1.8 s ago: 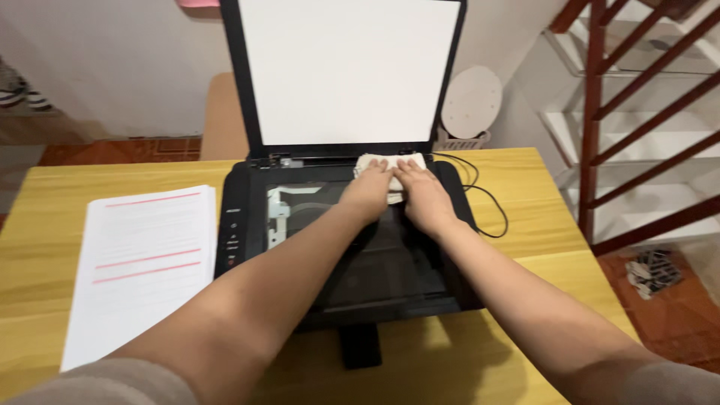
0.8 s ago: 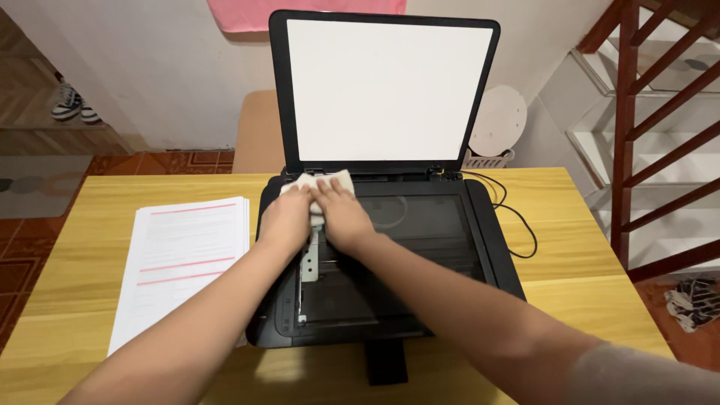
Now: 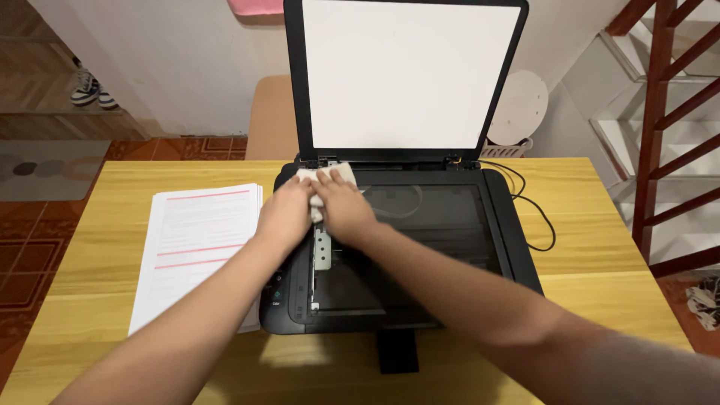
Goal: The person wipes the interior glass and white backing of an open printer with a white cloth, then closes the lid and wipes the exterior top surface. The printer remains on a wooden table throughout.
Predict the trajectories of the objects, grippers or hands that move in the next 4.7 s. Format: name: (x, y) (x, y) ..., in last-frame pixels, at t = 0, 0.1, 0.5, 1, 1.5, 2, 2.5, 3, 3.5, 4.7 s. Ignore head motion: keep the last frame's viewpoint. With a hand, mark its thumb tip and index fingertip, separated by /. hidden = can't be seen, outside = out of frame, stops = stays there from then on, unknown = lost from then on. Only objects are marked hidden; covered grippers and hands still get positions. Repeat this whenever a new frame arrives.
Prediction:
white cloth: (319, 185) (319, 182) (320, 255) (323, 232) (341, 252) (354, 234) (380, 261) (372, 206) (362, 290) (354, 288)
left hand: (305, 211)/(313, 188) (305, 200)/(317, 183) (304, 288)/(315, 260) (304, 258)/(317, 236) (322, 283)/(335, 262) (336, 258)/(351, 243) (358, 283)/(372, 272) (355, 226)/(359, 212) (338, 319)/(348, 305) (355, 334)/(350, 301)
right hand: (321, 208)/(312, 178) (322, 205)/(312, 176) (328, 291)/(318, 254) (334, 257)/(318, 227) (354, 282)/(336, 250) (373, 260)/(350, 233) (396, 292)/(378, 260) (390, 234)/(367, 201) (382, 324)/(361, 294) (370, 324)/(353, 295)

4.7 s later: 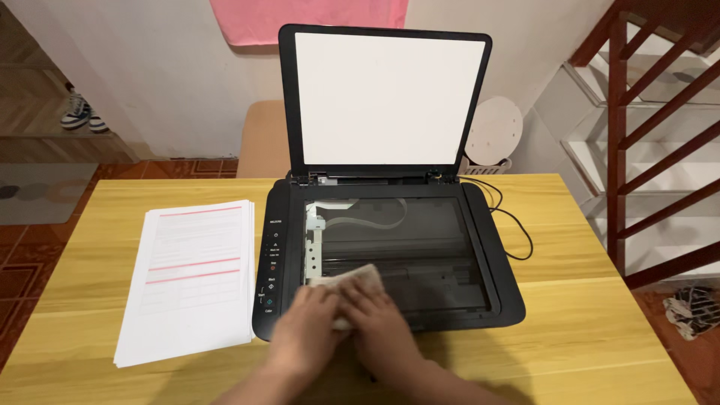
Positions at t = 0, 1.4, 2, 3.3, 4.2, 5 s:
white cloth: (342, 290) (439, 245) (421, 202) (416, 194) (385, 185) (293, 198)
left hand: (342, 334)/(337, 303) (426, 271)/(437, 261) (408, 225)/(416, 209) (399, 209)/(406, 197) (375, 203)/(378, 189) (272, 213)/(280, 210)
right hand: (357, 325)/(341, 297) (459, 272)/(436, 245) (436, 220)/(419, 200) (431, 219)/(412, 189) (403, 210)/(383, 184) (316, 221)/(289, 197)

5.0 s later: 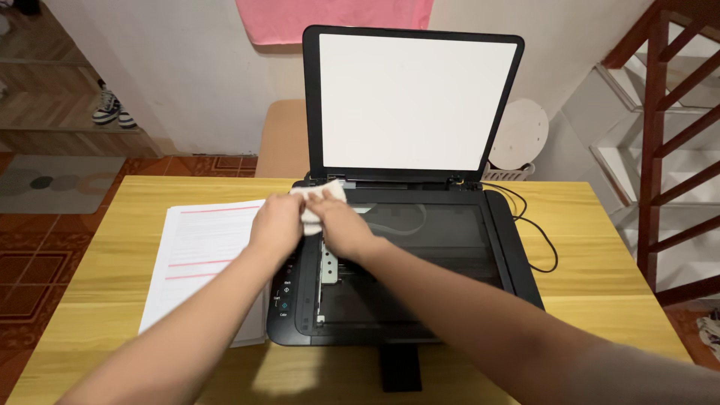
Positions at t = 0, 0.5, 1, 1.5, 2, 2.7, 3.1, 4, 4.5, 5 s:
white cloth: (312, 202) (309, 290) (312, 203) (307, 262) (304, 241) (375, 186) (403, 187) (423, 206) (375, 240) (400, 228)
left hand: (291, 217)/(298, 214) (301, 336)/(298, 298) (309, 221)/(302, 204) (302, 300)/(297, 275) (302, 274)/(295, 247) (360, 204)/(370, 183) (387, 203)/(396, 187) (414, 230)/(416, 206) (361, 278)/(365, 243) (394, 260)/(395, 229)
right hand: (334, 226)/(308, 201) (340, 315)/(303, 314) (316, 216)/(294, 199) (323, 282)/(300, 273) (319, 257)/(296, 250) (392, 211)/(375, 182) (413, 214)/(403, 185) (438, 236)/(423, 204) (395, 276)/(377, 238) (417, 259)/(402, 225)

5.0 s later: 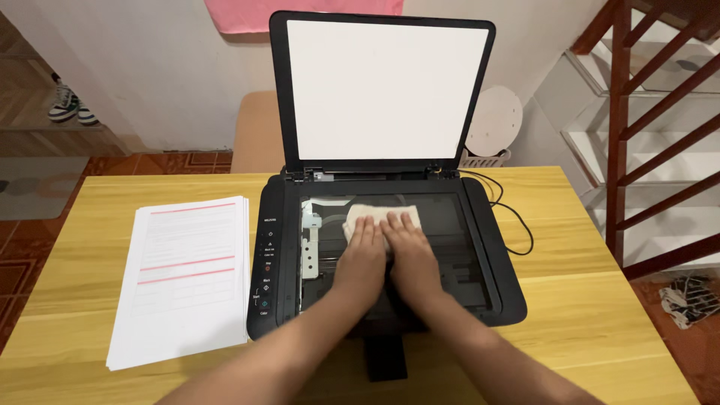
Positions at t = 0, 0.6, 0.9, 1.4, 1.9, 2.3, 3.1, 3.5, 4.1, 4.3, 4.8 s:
white cloth: (380, 223) (417, 252) (435, 220) (456, 267) (438, 207) (463, 258) (461, 226) (469, 278) (340, 292) (368, 288) (369, 288)
left hand: (376, 255)/(376, 224) (415, 296)/(413, 253) (430, 255)/(434, 222) (444, 319)/(456, 277) (436, 241)/(440, 213) (450, 296)/(462, 267) (451, 263)/(463, 245) (453, 309)/(466, 292) (337, 337)/(341, 308) (370, 331)/(369, 303) (369, 329)/(367, 303)
right hand: (399, 254)/(383, 220) (444, 288)/(420, 249) (457, 248)/(434, 214) (480, 299)/(457, 261) (463, 232)/(439, 202) (486, 290)/(465, 256) (487, 254)/(469, 218) (482, 317)/(470, 280) (363, 326)/(342, 294) (389, 320)/(368, 295) (392, 322)/(367, 293)

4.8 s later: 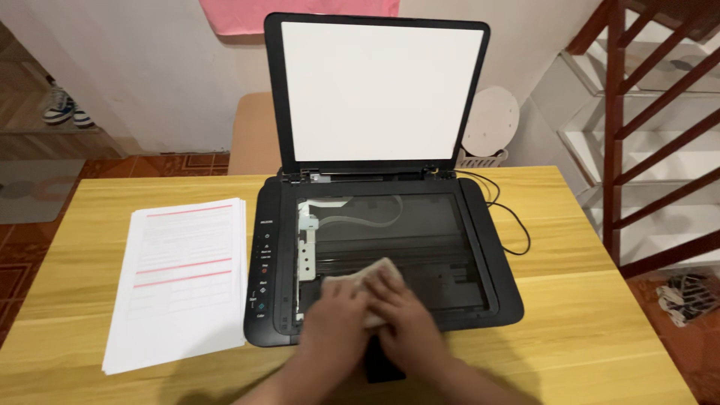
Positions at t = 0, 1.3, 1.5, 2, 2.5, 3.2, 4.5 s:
white cloth: (364, 287) (320, 216) (316, 193) (378, 188) (356, 187) (403, 194) (377, 253)
left hand: (364, 328)/(362, 302) (305, 244)/(310, 211) (304, 215)/(307, 187) (365, 208)/(372, 189) (339, 207)/(345, 185) (390, 212)/(396, 192) (358, 290)/(366, 255)
right hand: (387, 321)/(363, 292) (342, 243)/(320, 213) (337, 216)/(314, 189) (398, 214)/(379, 186) (371, 210)/(355, 185) (418, 218)/(403, 191) (399, 287)/(376, 250)

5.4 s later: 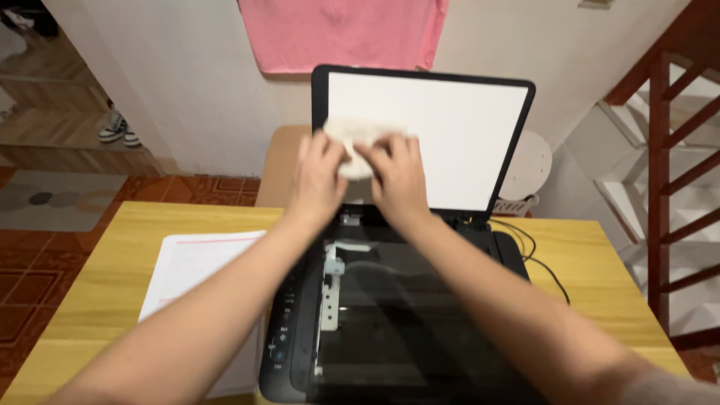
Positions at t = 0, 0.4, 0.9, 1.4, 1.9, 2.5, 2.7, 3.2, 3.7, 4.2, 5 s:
white cloth: (357, 145) (343, 146) (348, 124) (346, 170) (364, 120) (376, 156) (384, 112) (427, 104) (381, 95) (391, 92) (328, 127)
left hand: (339, 176)/(346, 158) (326, 176)/(334, 150) (331, 153)/(338, 130) (329, 198)/(337, 180) (344, 141)/(354, 122) (359, 180)/(368, 163) (369, 138)/(376, 120) (408, 132)/(420, 105) (365, 117)/(368, 101) (379, 117)/(379, 101) (324, 151)/(314, 127)
right hand: (380, 172)/(358, 146) (357, 174)/(338, 148) (354, 154)/(342, 129) (363, 198)/(343, 174) (377, 146)/(360, 117) (391, 183)/(376, 153) (399, 145)/(385, 110) (434, 144)/(425, 106) (389, 131)/(377, 93) (399, 125)/(389, 93) (343, 149)/(330, 136)

